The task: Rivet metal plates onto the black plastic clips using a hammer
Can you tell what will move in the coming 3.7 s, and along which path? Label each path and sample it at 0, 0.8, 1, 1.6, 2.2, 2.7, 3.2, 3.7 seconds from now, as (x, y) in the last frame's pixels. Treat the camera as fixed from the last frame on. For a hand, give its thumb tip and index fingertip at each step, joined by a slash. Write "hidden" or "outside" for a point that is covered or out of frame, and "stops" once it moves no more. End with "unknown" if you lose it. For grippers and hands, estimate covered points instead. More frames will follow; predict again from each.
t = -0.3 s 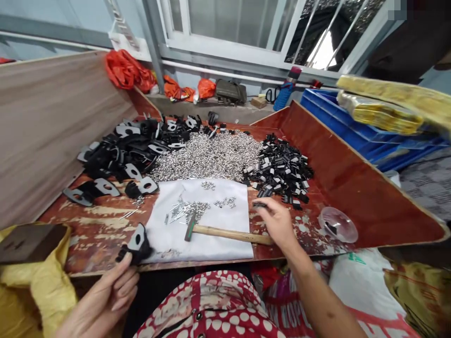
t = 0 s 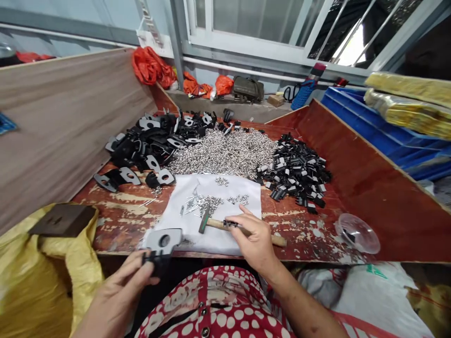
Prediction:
black clip with grey holed plate: (161, 248) (187, 248) (170, 247) (175, 244) (167, 243) (157, 237) (162, 235) (162, 242)
small black plastic clip piece: (231, 223) (186, 258) (165, 259) (173, 248) (158, 253) (145, 248) (157, 248) (154, 252)
left hand: (161, 261)/(157, 258) (188, 264)/(189, 266) (167, 265)/(172, 264) (168, 247)/(176, 248) (162, 245)/(161, 258) (137, 234)/(149, 241) (154, 235)/(164, 236) (153, 256)/(156, 248)
right hand: (231, 225)/(223, 222) (195, 262)/(175, 256) (194, 222)/(185, 225) (177, 228)/(174, 231) (197, 185)/(196, 184) (191, 195)/(181, 199) (167, 239)/(158, 249) (149, 260)/(158, 269)

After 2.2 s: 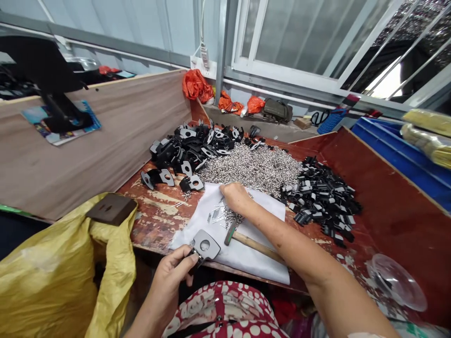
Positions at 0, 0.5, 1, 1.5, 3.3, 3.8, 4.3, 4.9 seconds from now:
wooden-handled hammer: (255, 245) (255, 245) (255, 245) (255, 245) (255, 248) (259, 249) (265, 251) (265, 251)
black clip with grey holed plate: (203, 249) (197, 241) (202, 241) (203, 248) (64, 290) hidden hidden hidden
black clip with grey holed plate: (192, 183) (192, 183) (192, 183) (192, 183) (192, 183) (194, 182) (200, 217) (245, 244)
small black plastic clip piece: (195, 257) (187, 250) (198, 253) (196, 256) (60, 293) hidden hidden hidden
small black plastic clip piece: hidden hidden hidden hidden hidden hidden (301, 213) (249, 249)
left hand: (200, 251)/(196, 263) (182, 235)/(188, 244) (196, 240)/(201, 242) (195, 260)/(194, 253) (71, 270)/(73, 265) (202, 184)/(191, 180) (201, 206)/(201, 212) (255, 250)/(253, 250)
right hand: (225, 195)/(223, 194) (226, 206)/(215, 208) (209, 246)/(199, 253) (197, 264)/(199, 274) (247, 248)/(238, 237) (263, 249)/(255, 232) (304, 220)/(295, 214) (251, 242)/(243, 239)

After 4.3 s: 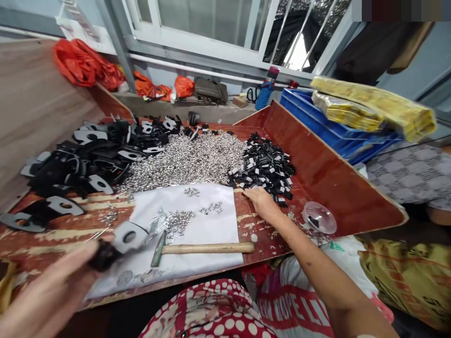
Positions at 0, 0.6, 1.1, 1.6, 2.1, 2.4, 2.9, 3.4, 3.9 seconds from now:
black clip with grey holed plate: (120, 244) (175, 256) (171, 262) (157, 259) (156, 259) (153, 263) (151, 266) (157, 265) (156, 255)
small black plastic clip piece: (247, 192) (179, 259) (174, 269) (157, 269) (158, 269) (155, 274) (153, 277) (159, 275) (163, 261)
left hand: (99, 236)/(115, 240) (180, 260)/(186, 257) (171, 269)/(179, 268) (159, 272)/(162, 274) (159, 274)/(158, 275) (155, 279)/(158, 278) (155, 280)/(156, 277) (165, 272)/(165, 278) (171, 256)/(176, 264)
right hand: (250, 197)/(242, 194) (185, 248)/(173, 250) (179, 269)/(162, 261) (212, 200)/(210, 205) (209, 208)/(207, 210) (210, 204)/(207, 205) (210, 199)/(204, 195) (199, 226)/(192, 222) (184, 252)/(163, 244)

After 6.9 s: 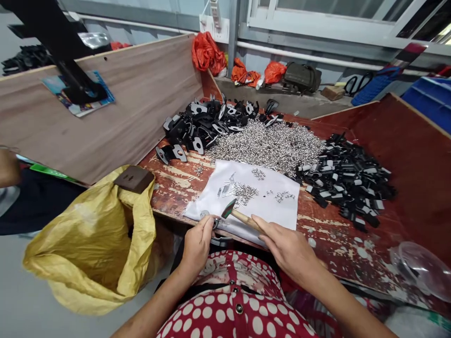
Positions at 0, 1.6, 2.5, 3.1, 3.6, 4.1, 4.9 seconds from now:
wooden-handled hammer: (262, 228) (263, 211) stops
black clip with grey holed plate: (175, 152) hidden hidden hidden (246, 231) (263, 221) (243, 215)
small black plastic clip piece: hidden hidden (327, 203) (284, 210) (281, 203) (263, 225) (240, 222)
right hand: (265, 236)/(255, 219) (252, 211)/(250, 201) (328, 201)/(324, 194) (286, 208)/(284, 205) (287, 210)/(278, 205) (271, 223)/(261, 215) (275, 192)/(271, 193)

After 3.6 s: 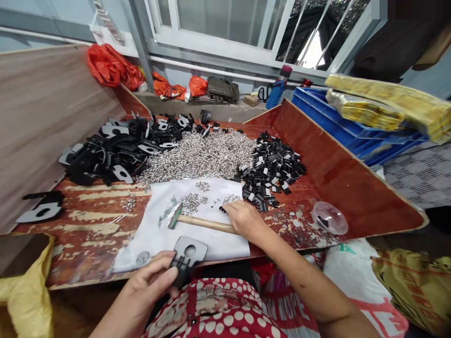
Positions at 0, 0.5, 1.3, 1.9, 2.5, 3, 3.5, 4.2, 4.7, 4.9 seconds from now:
wooden-handled hammer: (208, 224) (208, 224) (208, 224) (208, 224) (208, 224) (208, 224) (208, 224) (208, 224) (214, 231) (211, 239)
black clip with grey holed plate: (187, 257) (196, 239) (177, 242) (161, 246) (87, 278) (16, 296) (26, 311) (114, 302) (130, 281) (148, 267)
small black plastic clip piece: (225, 208) (198, 245) (176, 252) (166, 254) (101, 287) (36, 308) (57, 312) (120, 309) (139, 280) (155, 267)
left hand: (178, 267)/(179, 262) (199, 248)/(204, 246) (179, 253)/(180, 254) (173, 250)/(175, 262) (103, 288)/(99, 303) (23, 299)/(54, 290) (55, 298)/(74, 293) (117, 314)/(124, 296) (132, 275)/(146, 265) (148, 266)/(161, 259)
right hand: (231, 214)/(222, 212) (208, 237)/(193, 235) (218, 200)/(214, 202) (181, 259)/(154, 251) (125, 233)/(119, 240) (103, 223)/(104, 229) (62, 303)/(60, 313) (132, 304)/(132, 313) (219, 232)/(222, 230) (222, 247)/(206, 235)

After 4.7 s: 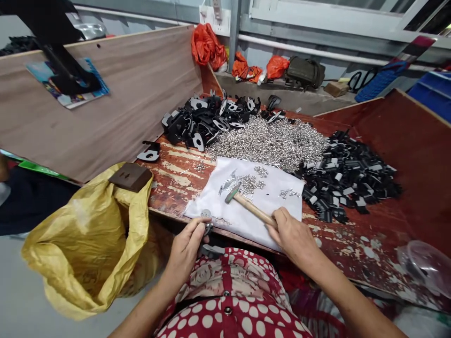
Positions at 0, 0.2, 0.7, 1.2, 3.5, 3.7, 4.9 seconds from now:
wooden-handled hammer: (268, 219) (268, 225) (267, 239) (265, 239) (279, 226) stops
black clip with grey holed plate: (208, 228) (217, 224) (218, 225) (217, 226) hidden hidden hidden
black clip with grey holed plate: (149, 152) (149, 152) (149, 152) (149, 152) (185, 199) (184, 199) (181, 199)
small black plastic clip piece: (207, 230) (217, 226) (216, 228) hidden hidden hidden hidden
left hand: (206, 224)/(211, 221) (214, 223)/(221, 222) (212, 223)/(218, 221) (215, 221)/(224, 224) (190, 202)/(186, 211) (188, 205)/(184, 209) (184, 207)/(180, 207)
right hand: (274, 222)/(277, 222) (279, 237)/(266, 219) (279, 250)/(263, 231) (286, 252)/(270, 230) (341, 192)/(336, 193) (339, 191)/(335, 189) (300, 224)/(291, 222)

